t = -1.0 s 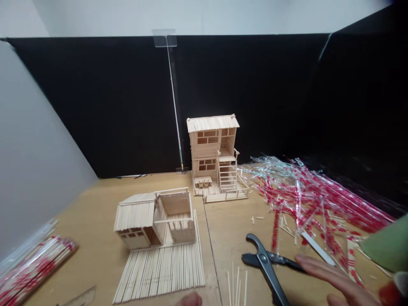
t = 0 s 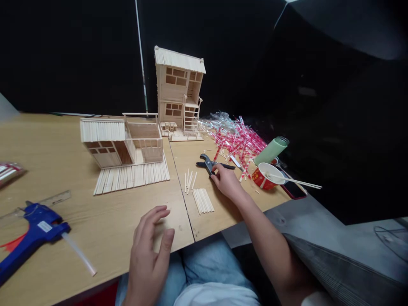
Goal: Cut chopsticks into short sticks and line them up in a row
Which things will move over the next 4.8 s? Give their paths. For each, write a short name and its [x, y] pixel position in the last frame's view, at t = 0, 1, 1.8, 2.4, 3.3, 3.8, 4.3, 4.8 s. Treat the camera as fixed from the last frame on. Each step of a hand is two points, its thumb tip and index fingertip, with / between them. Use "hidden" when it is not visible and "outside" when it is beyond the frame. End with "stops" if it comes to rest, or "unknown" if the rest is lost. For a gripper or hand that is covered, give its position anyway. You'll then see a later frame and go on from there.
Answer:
bunch of short cut sticks: [190, 181] [191, 184] [184, 177] [183, 179] [219, 198] [219, 201] [216, 203] [213, 199]
black cutting pliers: [210, 167] [217, 161] stops
left hand: [168, 228]/[168, 215] [173, 229]/[173, 216] [167, 233]/[170, 223] [167, 233]/[170, 222] [178, 229]/[178, 216] [225, 227]/[223, 198] [232, 228]/[218, 196] [235, 230]/[220, 202]
right hand: [214, 175]/[212, 171] [184, 179]/[184, 169] [183, 180]/[180, 171] [181, 180]/[178, 170] [219, 192]/[220, 181] [230, 208]/[226, 196] [223, 188]/[219, 186] [194, 171]/[187, 166]

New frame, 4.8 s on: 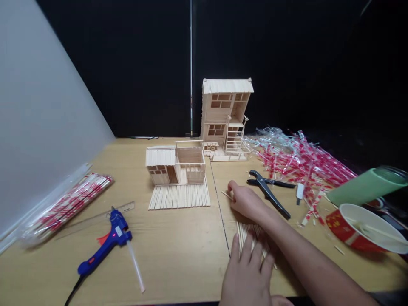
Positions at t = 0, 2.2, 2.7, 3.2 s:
bunch of short cut sticks: [261, 238] hidden [267, 244] [272, 239]
left hand: [300, 304]/[273, 248] [228, 282]/[233, 266] [247, 280]/[248, 255] [265, 280]/[252, 242]

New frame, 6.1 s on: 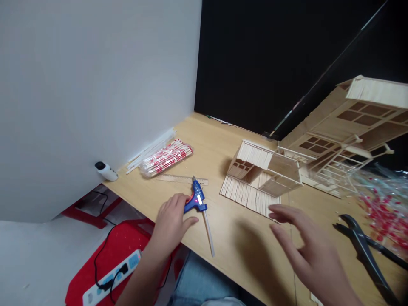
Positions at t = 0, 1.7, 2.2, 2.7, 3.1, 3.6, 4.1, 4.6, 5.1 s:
clear plastic ruler: [181, 179] [236, 243] [250, 245] [356, 265] [346, 262] [344, 258] [347, 275] [352, 278] [366, 283]
blue hot glue gun: [196, 200] [191, 190] stops
right hand: [274, 227]/[270, 212] [262, 282]/[265, 295] [309, 305]/[298, 304] outside outside outside outside outside outside

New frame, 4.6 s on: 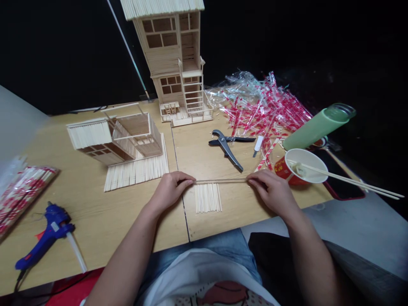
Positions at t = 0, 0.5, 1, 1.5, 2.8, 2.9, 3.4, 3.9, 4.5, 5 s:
clear plastic ruler: [221, 180] [222, 179] [148, 121] [130, 109] stops
left hand: [192, 181]/[196, 182] [189, 176]/[193, 177] [99, 128]/[106, 127] [85, 117]/[93, 117] [91, 117]/[98, 119] stops
right hand: [250, 180]/[247, 181] [251, 176]/[248, 176] [191, 120]/[188, 121] [166, 103]/[165, 104] [163, 97]/[160, 99] stops

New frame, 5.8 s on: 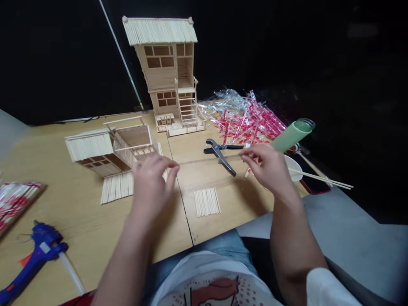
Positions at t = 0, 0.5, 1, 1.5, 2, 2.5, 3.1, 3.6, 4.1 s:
clear plastic ruler: [210, 159] [218, 184] stops
left hand: [175, 165]/[175, 169] [192, 187]/[194, 190] stops
right hand: [241, 155]/[237, 156] [243, 180]/[241, 181] stops

